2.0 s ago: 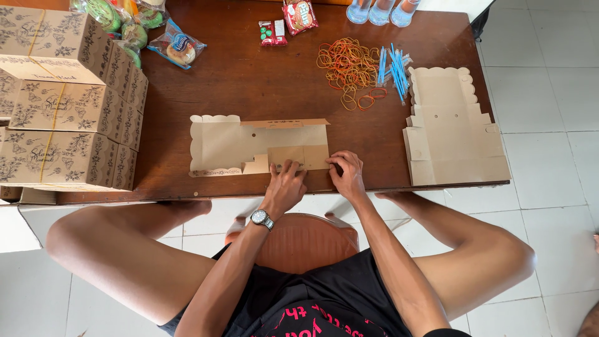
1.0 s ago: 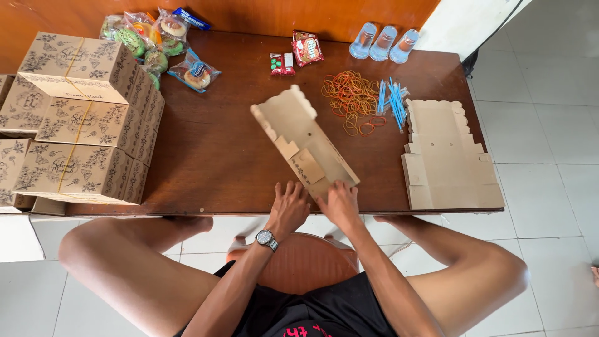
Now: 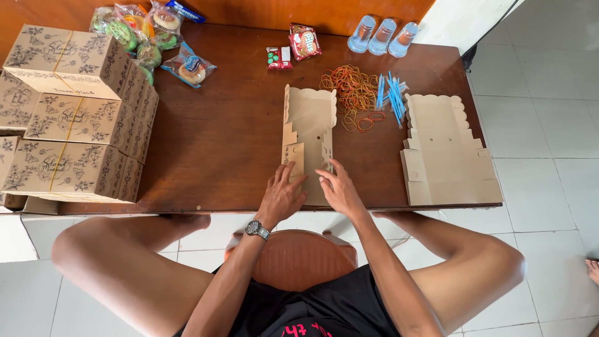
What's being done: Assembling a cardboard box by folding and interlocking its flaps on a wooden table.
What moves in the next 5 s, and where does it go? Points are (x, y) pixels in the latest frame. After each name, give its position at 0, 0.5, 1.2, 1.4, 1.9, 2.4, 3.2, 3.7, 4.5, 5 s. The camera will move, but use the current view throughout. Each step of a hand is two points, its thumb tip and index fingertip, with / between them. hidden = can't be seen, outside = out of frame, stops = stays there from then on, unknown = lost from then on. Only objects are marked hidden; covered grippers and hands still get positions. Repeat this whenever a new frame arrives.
brown cardboard box with scalloped lid: (308, 140) (307, 141) (306, 140) (307, 140) (307, 139) (302, 137) (298, 146) (300, 151) stops
left hand: (305, 193)/(306, 179) (292, 176)/(289, 168) (262, 173)/(268, 160) (274, 190)/(273, 162) (284, 175)/(276, 166) (278, 163)/(275, 170) (275, 180)/(273, 179) (285, 190)/(282, 190) (289, 184)/(282, 188) (286, 185)/(280, 189)
right hand: (322, 179)/(316, 172) (337, 171)/(332, 166) (332, 186)/(338, 166) (331, 193)/(339, 165) (326, 192)/(335, 166) (335, 166)/(343, 165) (327, 170)/(336, 169) (287, 196)/(287, 190) (288, 188)/(289, 185) (288, 185)/(288, 183)

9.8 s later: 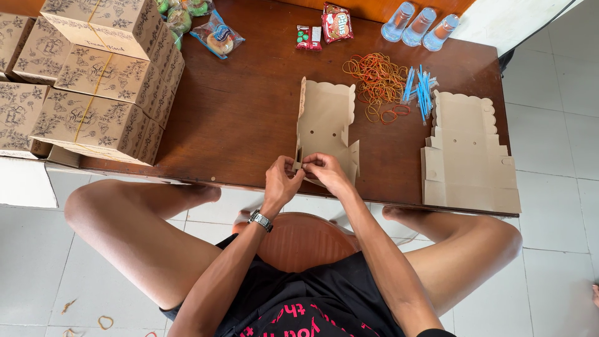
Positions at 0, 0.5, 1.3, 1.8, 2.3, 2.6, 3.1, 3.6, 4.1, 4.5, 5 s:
left hand: (301, 171)/(293, 165) (300, 170)/(294, 165) (299, 170)/(297, 167) (301, 169)/(296, 169) (301, 168)/(299, 165) (304, 168)/(300, 162) (297, 170)/(297, 160) (298, 169)/(298, 161) (297, 158)/(298, 151) (350, 190)/(356, 179) (345, 180)/(350, 169)
right hand: (304, 166)/(303, 160) (304, 166)/(303, 160) (308, 167)/(303, 161) (305, 167)/(301, 161) (306, 168)/(299, 161) (306, 167)/(301, 159) (305, 166)/(301, 159) (304, 166)/(300, 160) (354, 143)/(355, 135) (358, 172)/(359, 172) (356, 169)/(352, 174)

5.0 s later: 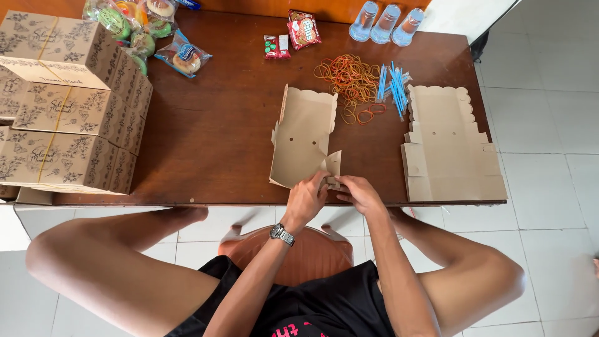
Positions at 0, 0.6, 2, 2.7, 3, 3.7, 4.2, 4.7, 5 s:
left hand: (324, 188)/(328, 177) (324, 187)/(326, 172) (324, 186)/(327, 174) (325, 184)/(328, 172) (325, 184)/(327, 171) (321, 178)/(325, 167) stops

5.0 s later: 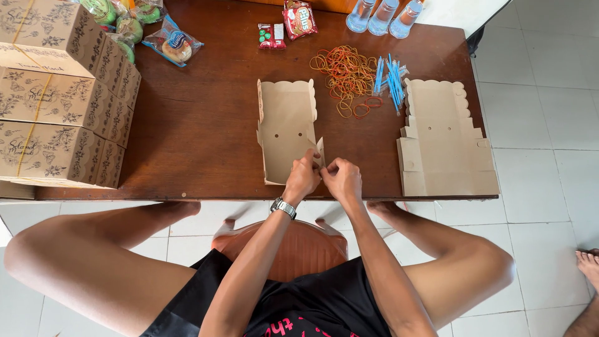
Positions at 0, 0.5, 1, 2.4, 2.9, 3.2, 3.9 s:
brown cardboard box with scalloped lid: (288, 135) (287, 134) (283, 135) (284, 131) (285, 132) (288, 139) (290, 152)
left hand: (316, 173)/(318, 159) (260, 146)/(251, 132) (253, 154)/(247, 131) (260, 150)/(266, 133) (265, 141)/(259, 141) (269, 144)/(251, 134) (256, 151)/(259, 144)
right hand: (323, 170)/(328, 174) (313, 163)/(326, 151) (315, 155)/(313, 131) (308, 162)/(302, 133) (300, 152)/(310, 141) (297, 153)/(321, 136) (318, 151)/(328, 153)

